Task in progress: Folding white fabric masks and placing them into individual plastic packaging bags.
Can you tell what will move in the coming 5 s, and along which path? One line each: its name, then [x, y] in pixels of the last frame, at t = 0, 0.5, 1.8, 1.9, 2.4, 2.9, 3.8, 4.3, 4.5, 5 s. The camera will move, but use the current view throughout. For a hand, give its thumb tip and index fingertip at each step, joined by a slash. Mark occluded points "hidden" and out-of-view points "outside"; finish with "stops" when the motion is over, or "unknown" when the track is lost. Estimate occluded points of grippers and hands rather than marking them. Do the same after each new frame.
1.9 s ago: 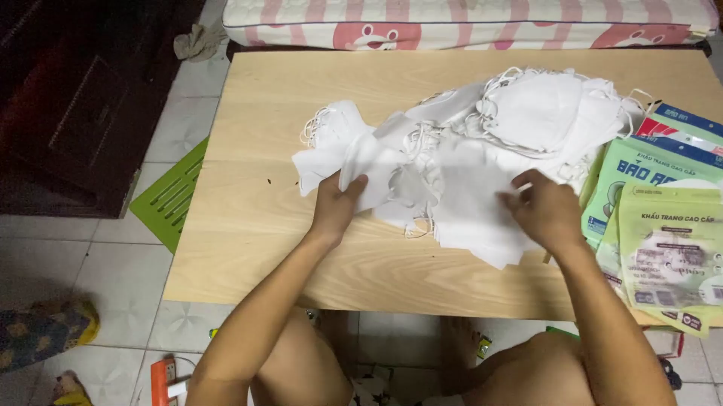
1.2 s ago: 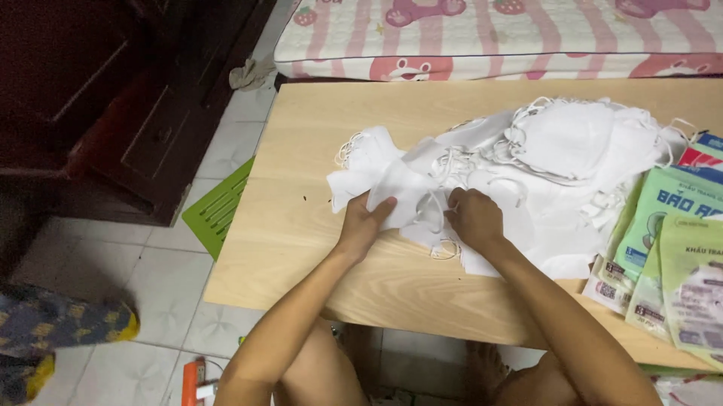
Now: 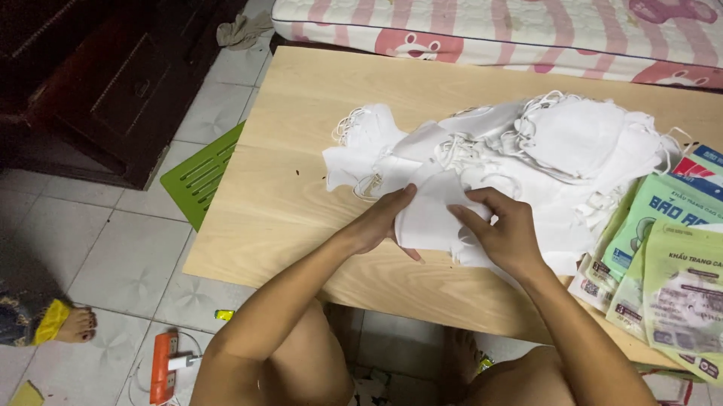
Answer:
stack of folded white masks: [434, 212] [435, 212] [413, 194] [407, 192] [403, 185] [401, 188] [435, 200] [446, 198] [453, 209] [462, 216]
white fabric mask: [574, 135] [574, 135] [574, 135] [574, 135] [567, 124] [458, 192] [439, 201] hidden hidden hidden
left hand: [419, 185]/[435, 196] [433, 217]/[440, 207] [405, 195]/[412, 188] [397, 186]/[406, 180] [395, 180]/[401, 171] [403, 175]/[411, 159] [425, 193]/[431, 185] [421, 210]/[436, 186] [430, 216]/[445, 195] [436, 225]/[445, 204]
right hand: [451, 212]/[456, 200] [449, 209]/[462, 193] [503, 183]/[500, 177] [532, 163]/[541, 146] [584, 144]/[588, 139] [463, 225]/[463, 205] [421, 221]/[432, 238] [488, 213]/[506, 174] [450, 235]/[474, 180] [445, 223]/[467, 181]

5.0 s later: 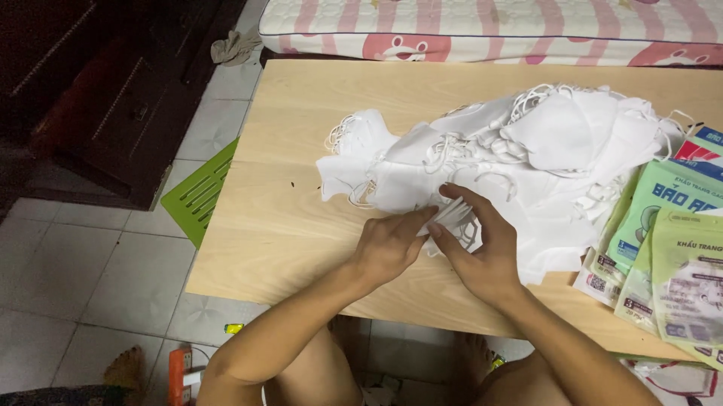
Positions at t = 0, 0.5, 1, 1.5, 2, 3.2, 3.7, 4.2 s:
stack of folded white masks: [450, 219] [444, 221] [451, 222] [466, 216] [472, 215] [390, 243] [396, 226] [397, 237]
left hand: [425, 229]/[433, 208] [422, 226]/[434, 203] [432, 227]/[437, 213] [423, 218]/[433, 214] [427, 226]/[438, 218] [378, 233]/[389, 233] [367, 247]/[386, 218] [371, 251]/[388, 222]
right hand: [432, 227]/[451, 184] [429, 232]/[456, 178] [450, 224]/[456, 209] [465, 214]/[491, 205] [457, 219]/[477, 190] [449, 155]/[446, 149] [395, 233]/[379, 212] [397, 240]/[381, 226]

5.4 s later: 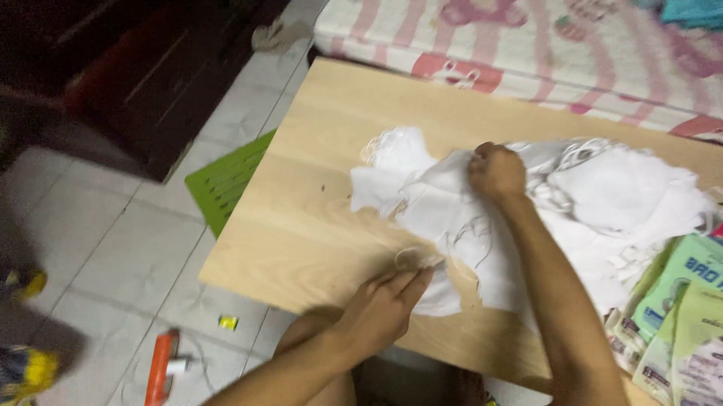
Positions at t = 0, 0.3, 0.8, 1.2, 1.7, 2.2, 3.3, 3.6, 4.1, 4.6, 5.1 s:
stack of folded white masks: [436, 289] [427, 290] [456, 251] [467, 253] [488, 257] [499, 267] [499, 278] [499, 279] [498, 276] [473, 278] [482, 387]
white fabric mask: [452, 171] [452, 167] [503, 203] [560, 273] [518, 293] [515, 287] hidden hidden hidden hidden hidden
left hand: [398, 301]/[430, 270] [388, 301]/[424, 271] [420, 261]/[453, 232] [437, 262]/[470, 232] [471, 255]/[494, 238] [487, 265]/[510, 252] [482, 284]/[505, 259] [481, 288]/[506, 260] [494, 290]/[512, 261] [465, 275]/[472, 276] [472, 354]/[479, 343]
right hand: [475, 162]/[477, 154] [466, 164]/[474, 157] [558, 211]/[571, 227] [580, 284]/[576, 269] [532, 290]/[530, 281] [519, 286]/[514, 280] [511, 286]/[513, 277] [514, 285]/[514, 278] [509, 284]/[510, 274] [493, 285]/[500, 274] [540, 272]/[539, 263]

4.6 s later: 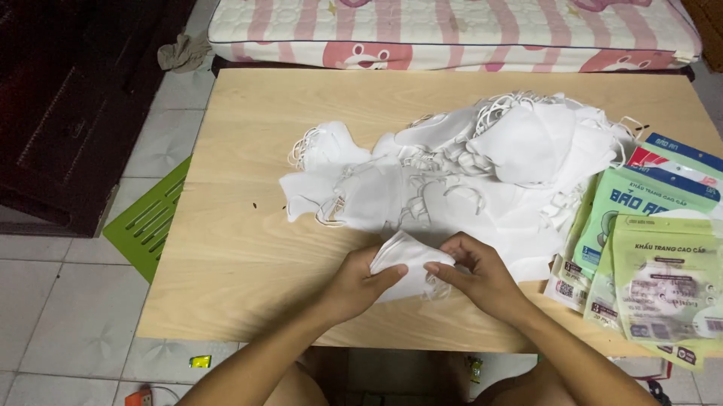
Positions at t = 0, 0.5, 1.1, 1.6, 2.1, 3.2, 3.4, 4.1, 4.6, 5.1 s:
stack of folded white masks: [409, 267] [426, 381] [429, 359] [411, 305] [401, 275] [408, 285] [409, 285] [393, 272] [403, 270] [395, 269]
white fabric mask: [375, 193] [373, 191] [370, 189] [380, 179] [416, 181] [409, 181] [410, 181] [405, 179] stops
left hand: [399, 267]/[406, 266] [410, 351]/[419, 336] [403, 356]/[405, 362] [388, 309]/[402, 297] [377, 278]/[398, 257] [383, 289]/[404, 265] [385, 290]/[406, 266] [385, 260]/[392, 243] [399, 258]/[402, 263] [387, 262]/[390, 266]
right hand: [429, 270]/[435, 257] [474, 243]/[473, 233] [383, 235]/[369, 201] [408, 183]/[404, 170] [444, 172]/[441, 162] [438, 173]/[433, 161] [439, 173]/[434, 161] [408, 273]/[403, 259] [403, 256]/[401, 240] [414, 262]/[398, 264]

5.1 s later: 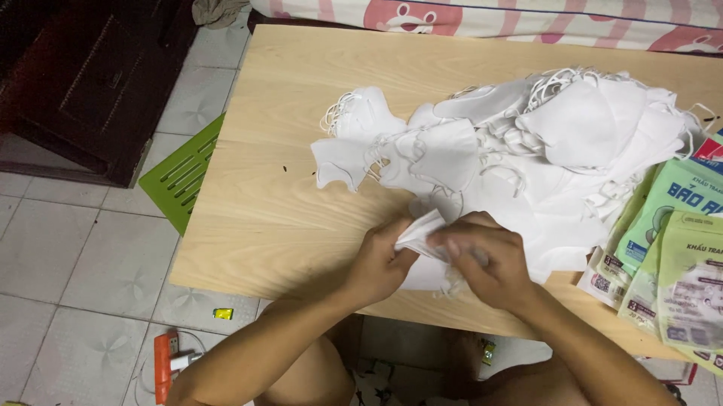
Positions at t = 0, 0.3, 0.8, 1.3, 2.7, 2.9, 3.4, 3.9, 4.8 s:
stack of folded white masks: [426, 246] [426, 247] [426, 249] [422, 247] [415, 252] [395, 234] [387, 224] [386, 221] [425, 266]
white fabric mask: [445, 153] [445, 153] [445, 153] [445, 153] [445, 153] [445, 153] [442, 153] [453, 145] [427, 288]
left hand: [417, 238]/[420, 243] [420, 242]/[432, 236] [415, 240]/[425, 238] [413, 238]/[422, 236] [412, 243]/[406, 253] [387, 230]/[385, 240] [382, 212]/[387, 214] [374, 215]/[377, 205] [419, 234]/[432, 236]
right hand: [448, 240]/[431, 240] [442, 233]/[436, 225] [443, 253]/[431, 249] [449, 238]/[438, 237] [444, 187]/[452, 169] [457, 184]/[457, 167] [473, 188]/[469, 172] [477, 154]/[487, 153] [419, 235]/[433, 214]

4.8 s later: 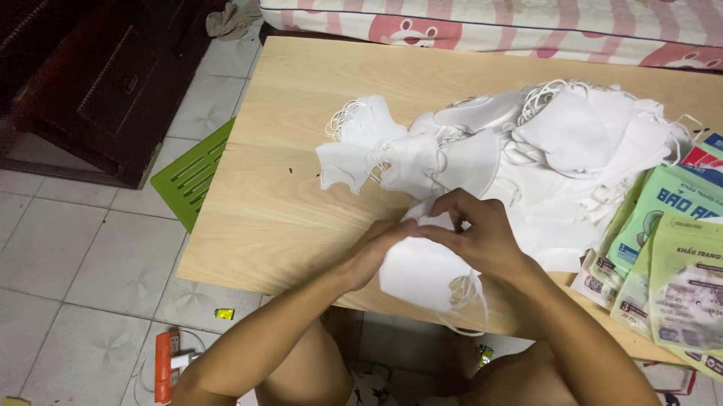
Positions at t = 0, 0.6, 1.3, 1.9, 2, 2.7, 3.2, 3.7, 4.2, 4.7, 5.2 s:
stack of folded white masks: [426, 259] [411, 244] [389, 219] [388, 225] [387, 222] [396, 218] [404, 249] [364, 223] [366, 224] [371, 228] [402, 262]
white fabric mask: [427, 271] [414, 245] [388, 220] hidden hidden hidden hidden hidden hidden hidden hidden
white fabric mask: [469, 165] [469, 165] [469, 158] [405, 205] [396, 204] [397, 214] [403, 249] [364, 225] [366, 226] [371, 231] hidden
white fabric mask: [410, 165] [410, 165] [410, 165] [410, 165] [410, 165] [410, 165] [410, 165] [408, 164] [431, 176] [439, 273] [403, 278]
left hand: [420, 228]/[433, 232] [401, 217]/[417, 216] [373, 203]/[378, 189] [372, 193]/[380, 178] [367, 195]/[375, 180] [383, 197]/[387, 188] [406, 230]/[413, 222] [357, 205]/[361, 200] [360, 204]/[363, 202] [367, 208]/[373, 204] [412, 231]/[425, 219]
right hand: [420, 229]/[433, 211] [411, 235]/[417, 222] [475, 190]/[470, 182] [414, 230]/[425, 214] [405, 240]/[407, 233] [421, 233]/[425, 233] [415, 225]/[419, 191] [430, 194]/[425, 187] [485, 182]/[472, 169] [453, 259]/[438, 254] [402, 232]/[408, 216]

